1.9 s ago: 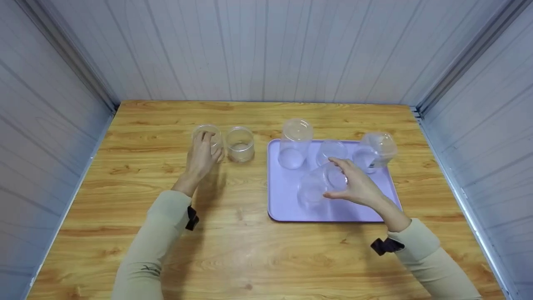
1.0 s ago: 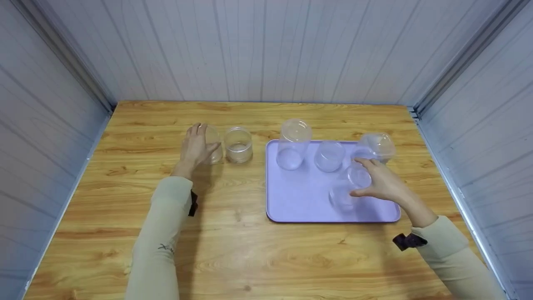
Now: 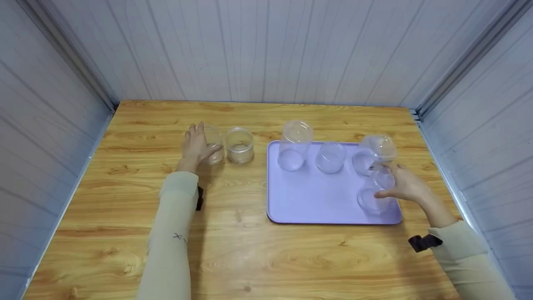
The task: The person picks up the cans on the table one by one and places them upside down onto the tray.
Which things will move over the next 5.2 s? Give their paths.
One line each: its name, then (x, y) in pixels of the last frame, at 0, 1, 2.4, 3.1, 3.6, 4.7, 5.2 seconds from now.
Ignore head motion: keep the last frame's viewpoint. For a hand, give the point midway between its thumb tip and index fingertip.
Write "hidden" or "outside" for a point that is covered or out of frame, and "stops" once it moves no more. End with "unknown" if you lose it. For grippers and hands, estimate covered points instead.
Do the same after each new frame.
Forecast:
wide clear plastic can: (208, 145) (207, 145) (204, 148) (213, 148) (224, 151) (254, 164) (265, 174)
left hand: (209, 132) (209, 131) (206, 135) (214, 135) (219, 140) (238, 154) (246, 164)
right hand: (374, 177) (379, 180) (372, 165) (358, 157) (345, 157) (325, 171) (317, 176)

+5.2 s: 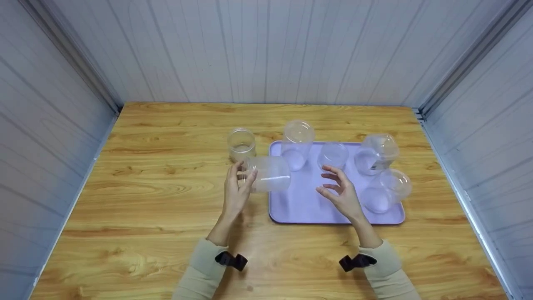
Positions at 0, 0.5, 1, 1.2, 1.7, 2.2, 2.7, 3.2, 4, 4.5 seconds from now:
wide clear plastic can: (266, 174) (279, 180) (287, 184) (288, 186) (291, 187) (291, 187) (298, 188) (306, 192) (322, 194) (331, 196)
left hand: (248, 165) (258, 170) (266, 175) (268, 176) (270, 178) (268, 176) (261, 171) (255, 163) (251, 147) (247, 138)
right hand: (318, 176) (310, 178) (305, 179) (304, 180) (303, 182) (305, 181) (307, 182) (309, 184) (321, 186) (328, 187)

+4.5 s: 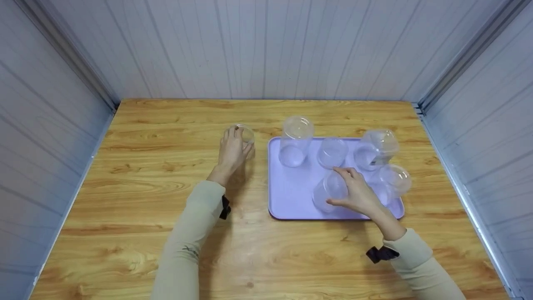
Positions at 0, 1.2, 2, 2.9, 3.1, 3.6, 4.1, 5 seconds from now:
short clear plastic can: (241, 142) (241, 142) (241, 142) (242, 144) (244, 145) (247, 147) (255, 154) (273, 167)
left hand: (245, 134) (244, 130) (244, 130) (243, 131) (244, 132) (243, 134) (247, 142) (259, 155)
right hand: (327, 183) (330, 181) (330, 181) (322, 167) (318, 164) (311, 163) (302, 166) (297, 167)

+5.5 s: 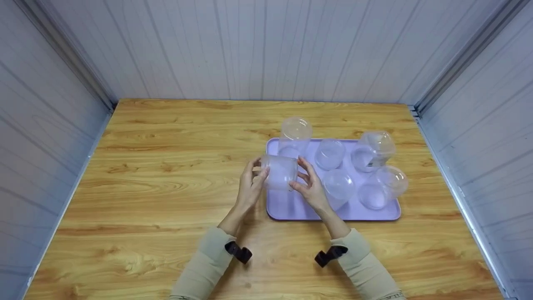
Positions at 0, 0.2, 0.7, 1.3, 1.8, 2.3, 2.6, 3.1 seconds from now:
short clear plastic can: (279, 172) (281, 174) (284, 177) (284, 176) (289, 181) (290, 187) stops
left hand: (262, 161) (264, 163) (266, 166) (264, 164) (255, 164) (253, 161) (252, 156) (243, 149)
right hand: (291, 168) (291, 168) (291, 168) (294, 169) (295, 172) (288, 178) (285, 179) (281, 181)

